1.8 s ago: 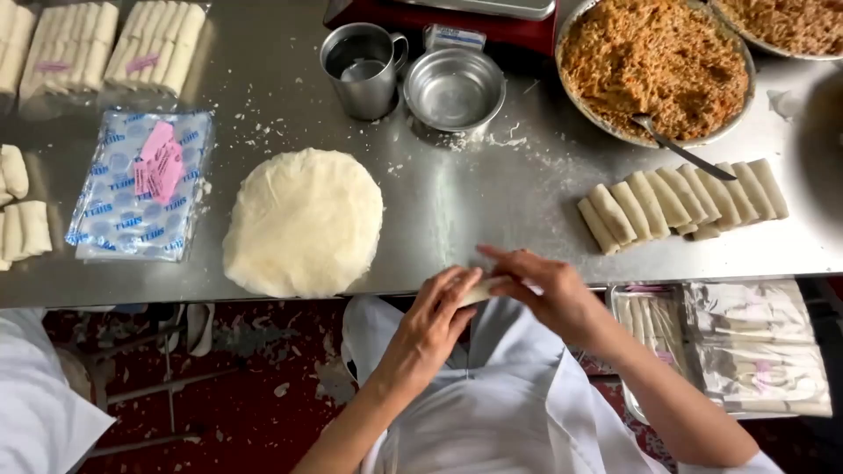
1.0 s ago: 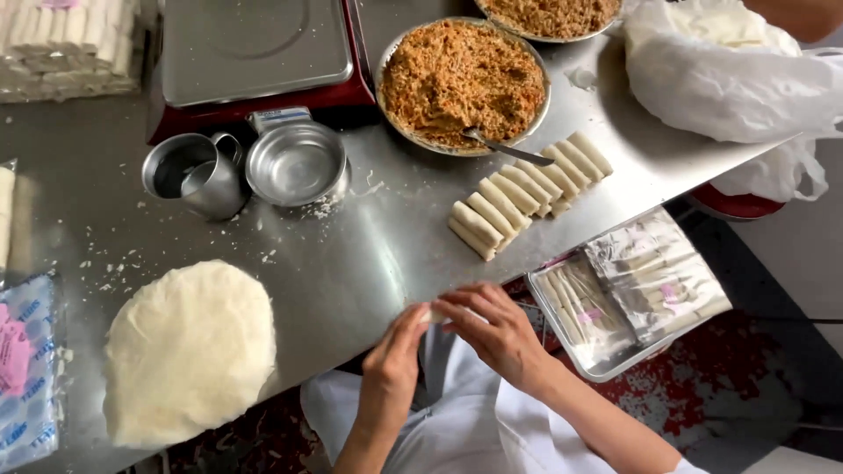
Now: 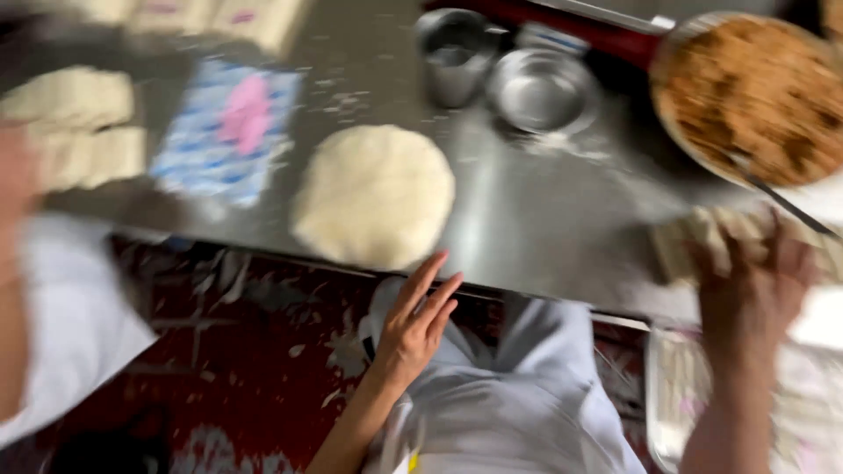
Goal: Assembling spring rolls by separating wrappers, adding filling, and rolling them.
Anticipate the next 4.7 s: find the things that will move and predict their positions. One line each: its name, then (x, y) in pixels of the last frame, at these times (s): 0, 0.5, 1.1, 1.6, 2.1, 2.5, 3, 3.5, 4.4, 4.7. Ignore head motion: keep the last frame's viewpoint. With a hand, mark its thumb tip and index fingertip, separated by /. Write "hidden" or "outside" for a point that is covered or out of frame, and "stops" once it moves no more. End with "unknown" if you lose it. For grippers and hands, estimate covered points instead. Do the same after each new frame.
spring roll wrapper: (374, 196) (366, 197) (406, 136) (542, 176) (523, 238) (583, 227) (538, 244) stops
metal fork: (780, 200) (780, 200) (780, 200) (780, 200) (780, 200) (780, 200) (780, 200) (780, 200) (780, 200) (772, 170)
left hand: (456, 301)/(460, 275) (290, 268)/(266, 242) (355, 115)/(364, 114) (500, 192)/(507, 181) (529, 333)/(521, 292) (565, 219)/(569, 176) (526, 327)/(556, 282) (511, 281)/(534, 260) (524, 286)/(559, 275) (549, 301)/(535, 234)
right hand: (692, 239)/(706, 221) (343, 252)/(355, 252) (458, 110)/(421, 101) (625, 198)/(608, 196) (562, 276)/(555, 266) (648, 116)/(627, 94) (496, 119)/(505, 105) (541, 235)/(548, 178) (541, 215)/(557, 153) (806, 205)/(794, 168)

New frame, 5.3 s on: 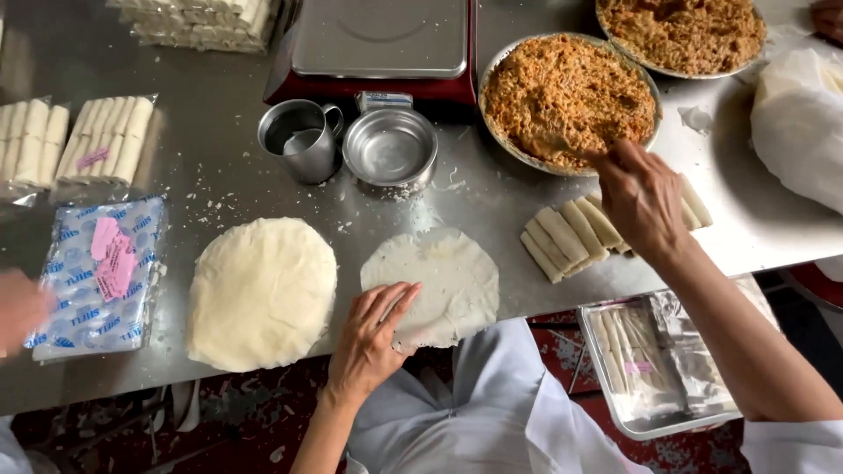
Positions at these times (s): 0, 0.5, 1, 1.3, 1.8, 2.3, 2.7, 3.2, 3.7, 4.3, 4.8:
spring roll wrapper: (431, 287) (431, 287) (431, 287) (431, 287) (431, 287) (431, 287) (428, 285) (421, 269) (428, 281) (422, 273) (437, 262)
metal fork: (584, 154) (560, 160) (576, 120) (521, 206) (475, 297) (463, 293) (626, 151) (597, 177) stops
left hand: (408, 332)/(414, 282) (425, 331)/(417, 287) (413, 332)/(418, 291) (423, 345)/(384, 293) (403, 348)/(366, 306) (418, 341)/(375, 293) (423, 338)/(411, 327) (412, 303)/(406, 292) (380, 319)/(376, 311) (370, 312)/(371, 311) (413, 308)/(418, 287)
right hand: (610, 158)/(586, 150) (582, 167)/(558, 157) (598, 131)/(596, 122) (556, 222)/(548, 206) (523, 287)/(495, 297) (498, 294)/(476, 283) (647, 152)/(624, 145) (412, 318)/(398, 294) (463, 301)/(446, 283) (401, 310)/(379, 293) (466, 287)/(450, 279)

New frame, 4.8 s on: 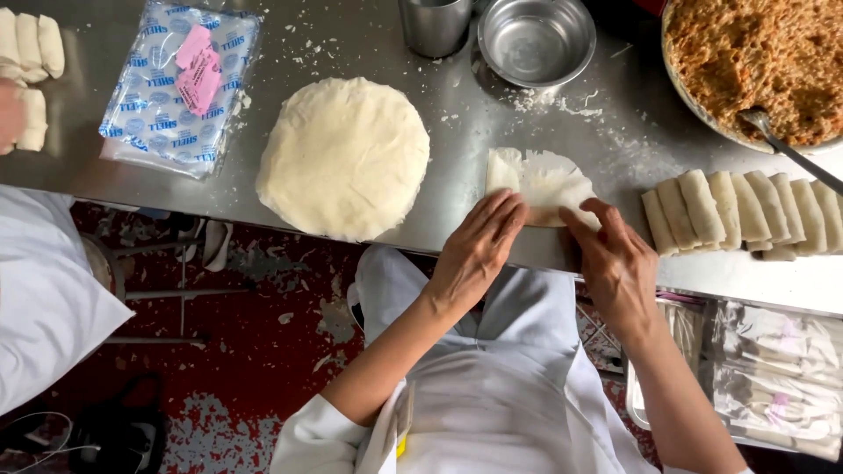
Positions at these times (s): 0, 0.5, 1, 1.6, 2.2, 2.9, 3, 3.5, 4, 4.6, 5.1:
spring roll wrapper: (539, 194) (515, 184) (516, 190) (511, 188) (519, 198) (518, 187) (519, 181) (521, 180) (523, 168) (527, 163) (525, 158)
left hand: (508, 231)/(526, 210) (504, 237)/(532, 202) (509, 244)/(518, 210) (519, 245)/(521, 217) (525, 235)/(527, 204) (498, 198)/(498, 199) (498, 206)/(509, 192) (500, 172)/(508, 174) (505, 175)/(514, 164) (504, 166)/(518, 159) (513, 170)/(520, 144)
right hand: (579, 229)/(564, 215) (527, 227)/(514, 226) (488, 70)/(551, 90) (516, 227)/(514, 165) (516, 176)/(502, 149) (540, 203)/(535, 179) (530, 224)/(519, 202) (539, 184)/(544, 176) (545, 175)/(536, 177) (538, 160)/(537, 155) (545, 173)/(536, 146)

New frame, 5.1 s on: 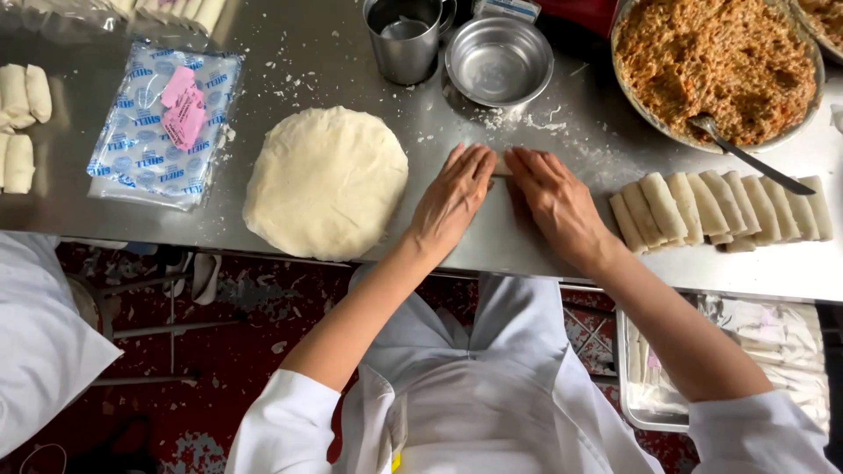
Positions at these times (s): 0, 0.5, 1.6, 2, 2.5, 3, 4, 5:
spring roll wrapper: (501, 169) (508, 280) (654, 267) (747, 206) (691, 198) stops
left hand: (491, 180)/(495, 156) (506, 294)/(519, 263) (669, 290)/(690, 270) (523, 279)/(538, 254) (445, 267)/(455, 242) (357, 159)/(333, 115) (361, 130)/(342, 109) (345, 116)/(333, 109)
right hand: (519, 181)/(510, 157) (535, 295)/(519, 273) (667, 276)/(668, 254) (753, 215)/(793, 186) (704, 192)/(708, 188) (492, 261)/(497, 201) (479, 246)/(497, 192) (483, 243)/(500, 194)

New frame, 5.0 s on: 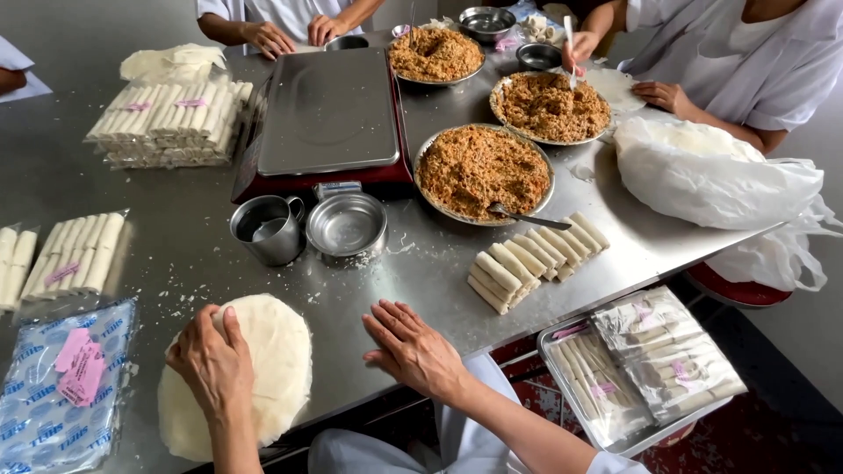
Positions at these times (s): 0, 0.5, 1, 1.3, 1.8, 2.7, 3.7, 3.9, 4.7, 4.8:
spring roll wrapper: (241, 375) (241, 375) (246, 342) (237, 334) (336, 292) (368, 330) (382, 322) (386, 320) (384, 334) (384, 334)
left hand: (228, 311)/(217, 310) (210, 323)/(197, 313) (213, 379)/(200, 366) (209, 369)/(203, 348) (233, 374)/(225, 355) (295, 382)/(302, 346) (333, 314)/(332, 303) (333, 307)/(332, 327) (323, 348)/(321, 294) (339, 354)/(341, 309)
right hand: (366, 359)/(364, 317) (361, 351)/(351, 320) (246, 424)/(229, 390) (206, 377)/(203, 347) (307, 273)/(332, 275) (340, 387)/(328, 375) (373, 286)/(360, 269) (392, 293)/(386, 286) (339, 254)/(333, 241) (330, 274)/(332, 252)

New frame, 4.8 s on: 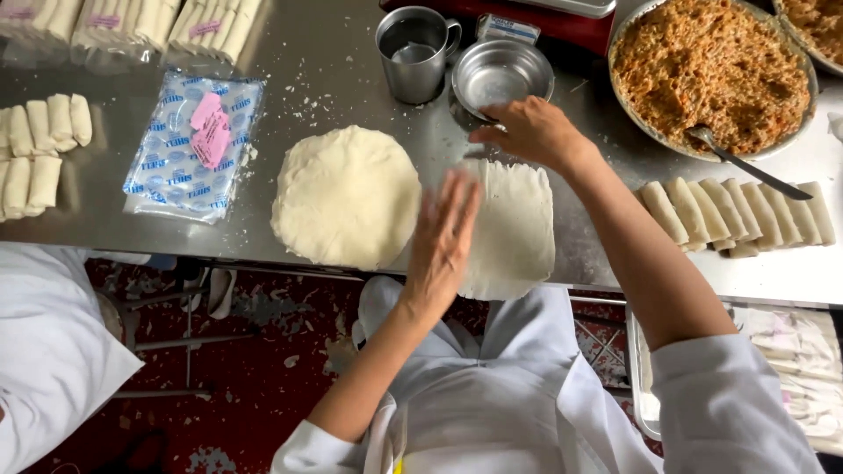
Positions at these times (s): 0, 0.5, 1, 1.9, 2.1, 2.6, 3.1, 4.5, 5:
metal fork: (746, 166) (746, 166) (746, 166) (752, 135) outside outside outside outside (803, 53)
left hand: (454, 228)/(480, 182) (512, 248)/(492, 199) (509, 253)/(497, 215) (492, 271)/(544, 248) (492, 276)/(486, 228) (498, 254)/(516, 211) (489, 240)/(518, 211) (468, 264)/(516, 218) (489, 251)/(516, 215)
right hand: (473, 136)/(482, 110) (491, 217)/(490, 174) (467, 182)/(486, 155) (751, 156)/(750, 136) outside outside outside outside outside/(803, 43)

